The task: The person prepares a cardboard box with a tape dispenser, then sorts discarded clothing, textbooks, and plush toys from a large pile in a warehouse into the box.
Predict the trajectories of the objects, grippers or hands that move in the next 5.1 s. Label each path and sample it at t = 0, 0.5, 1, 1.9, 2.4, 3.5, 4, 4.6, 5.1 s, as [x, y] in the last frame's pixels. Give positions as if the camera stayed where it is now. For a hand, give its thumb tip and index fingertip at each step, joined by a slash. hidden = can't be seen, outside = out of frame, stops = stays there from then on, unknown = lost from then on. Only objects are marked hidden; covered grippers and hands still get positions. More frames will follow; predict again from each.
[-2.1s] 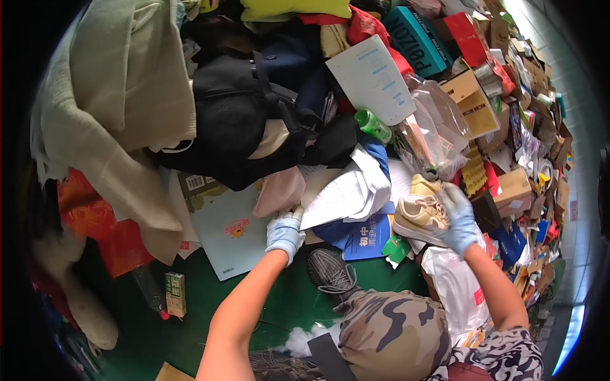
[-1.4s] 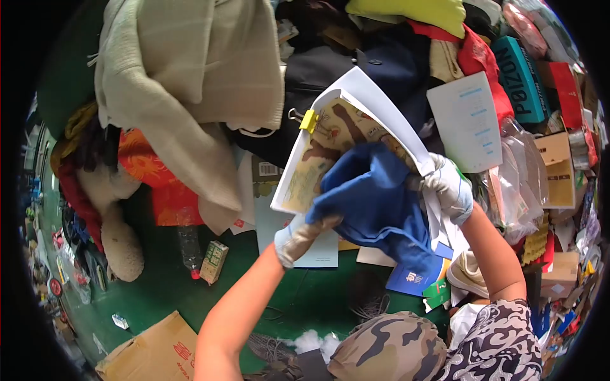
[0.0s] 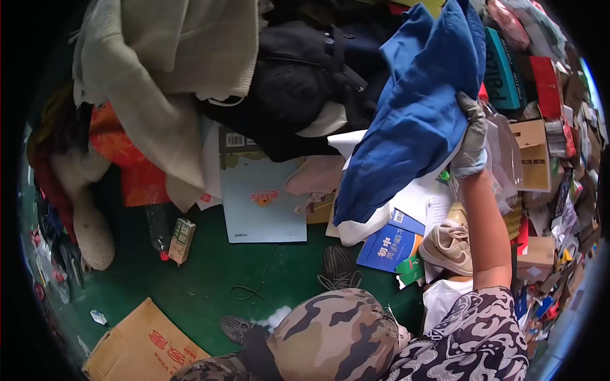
blue cloth sleeve: [404, 162] [497, 138] stops
white worksheet with circles: hidden [417, 177] [417, 177] [405, 161] [346, 191] [215, 184] stops
beige sneaker: [448, 246] [448, 246] [468, 262] [492, 268] stops
beige sneaker: [457, 213] [462, 218] [466, 222] [474, 255] stops
blue workbook with orange swoosh: [389, 247] [389, 247] [389, 247] [389, 247] [389, 247] [386, 259] [406, 229] [296, 216] [259, 253]
blue book with white sheet: [410, 211] [410, 211] [410, 211] hidden hidden [314, 211] [315, 213] [335, 163] [282, 203]
plain white notebook: [357, 212] [357, 212] [357, 212] [357, 212] [357, 212] [357, 212] [357, 212] [357, 212] [378, 209]

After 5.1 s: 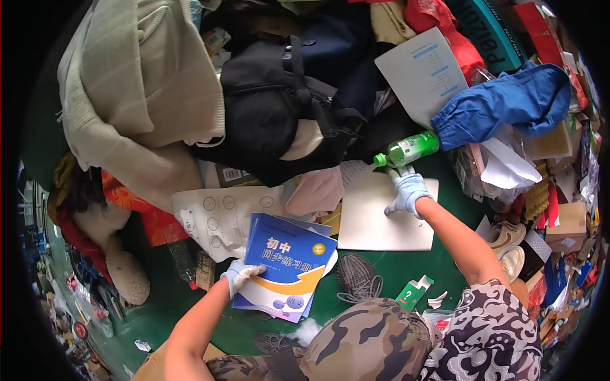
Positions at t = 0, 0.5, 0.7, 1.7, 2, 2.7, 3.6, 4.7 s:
white worksheet with circles: [221, 217] [221, 217] [221, 217] [221, 217] [221, 217] [221, 217] [262, 212] [271, 258]
blue workbook with orange swoosh: [284, 270] [283, 264] [281, 241] [275, 198] [184, 262] hidden hidden hidden
blue book with white sheet: [291, 223] [264, 216] [289, 186] [289, 179] [176, 238] hidden hidden hidden
plain white notebook: [386, 213] [394, 245] [390, 244] [291, 263] [207, 304] hidden hidden hidden
light blue and olive book: [234, 176] [234, 176] [234, 176] [234, 176] [234, 176] [234, 176] [234, 176] [239, 231]
left hand: [263, 269]/[263, 266] [267, 264]/[267, 260] [270, 247]/[269, 243] [278, 246]/[273, 236] [206, 329]/[199, 320] unknown
right hand: [390, 213]/[393, 170] [412, 235]/[411, 221] [414, 236]/[412, 225] [319, 247]/[317, 238] [325, 220]/[324, 213] [292, 240]/[282, 213] [353, 236]/[344, 209] [291, 251]/[288, 248]

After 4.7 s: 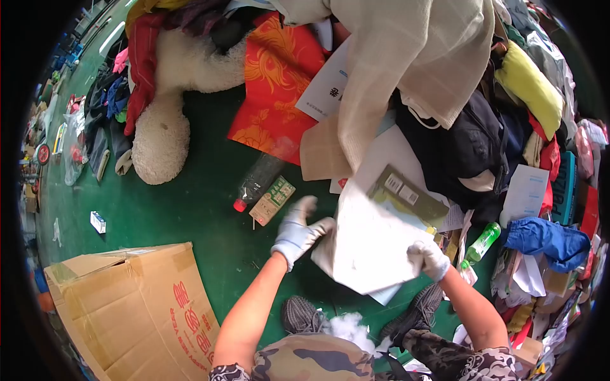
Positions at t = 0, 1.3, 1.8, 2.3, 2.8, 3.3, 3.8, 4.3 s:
white worksheet with circles: [372, 243] [338, 259] [326, 284] [330, 310] [328, 309] [341, 320] [339, 320] [329, 329]
light blue and olive book: [405, 205] [282, 230] [289, 231] [304, 200] [301, 194] [299, 188] hidden hidden
white book with small figure: [393, 152] [382, 170] [361, 185] [291, 250] [259, 245] [267, 202] [262, 203] [263, 192]
booklet with cartoon sun: hidden hidden hidden [355, 161] [322, 212] [299, 260] [292, 271] [225, 239]
green book with orange stripe: hidden hidden hidden [407, 159] [407, 159] [376, 137] [335, 206] [292, 261]
left hand: [331, 223]/[310, 199] [278, 256]/[277, 247] [261, 243]/[281, 235] [267, 258]/[270, 251] [249, 254]/[270, 246] [270, 257]/[271, 249] [255, 252]/[270, 244] [277, 267]/[271, 256]
right hand: [409, 248]/[404, 244] [412, 192]/[407, 195] [398, 213]/[389, 206] [360, 262]/[365, 260] [348, 235]/[340, 231] [406, 167]/[408, 169] [359, 225]/[351, 220] [358, 255]/[366, 251]

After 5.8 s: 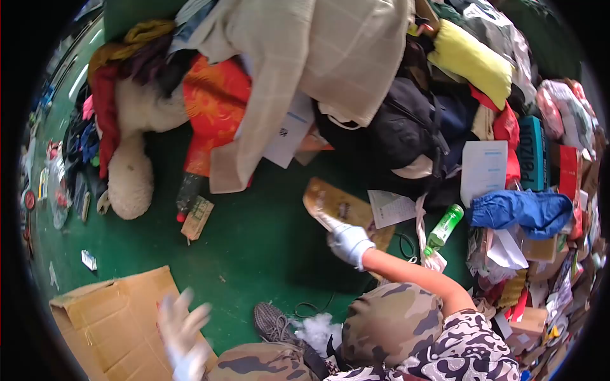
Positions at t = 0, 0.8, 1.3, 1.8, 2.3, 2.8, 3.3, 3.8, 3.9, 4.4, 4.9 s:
golden-brown history atlas: [345, 214] [312, 260] [305, 268] [298, 265] [292, 267] [285, 260] [292, 255] [293, 258] [294, 258] [300, 256] [308, 245]
black cap with straps: [405, 129] [411, 122] [469, 150] [386, 289] stops
navy buttoned garment: [456, 119] [456, 119] [456, 119] [456, 119] [433, 141] [457, 187] [547, 73] [525, 90] stops
teal tote bag with white text: hidden hidden hidden hidden hidden [354, 231] [354, 231] [357, 220] [357, 220] [469, 247] [503, 274]
left hand: [211, 337]/[171, 295] [275, 274]/[264, 253] [274, 273]/[267, 256] [264, 277]/[253, 257] [262, 276]/[249, 258] [265, 273]/[259, 259] [268, 273]/[262, 258] [267, 266]/[262, 252] [266, 266]/[262, 252] [266, 267]/[262, 253] [269, 254]/[265, 242]
right hand: [332, 234]/[321, 215] [413, 160]/[423, 123] [465, 185]/[455, 177] [420, 185]/[425, 144] [423, 152]/[428, 144] [533, 144]/[533, 139] [491, 171]/[488, 154] [381, 252]/[383, 240] [386, 256]/[388, 246] [511, 269]/[517, 262] [392, 196]/[380, 178]

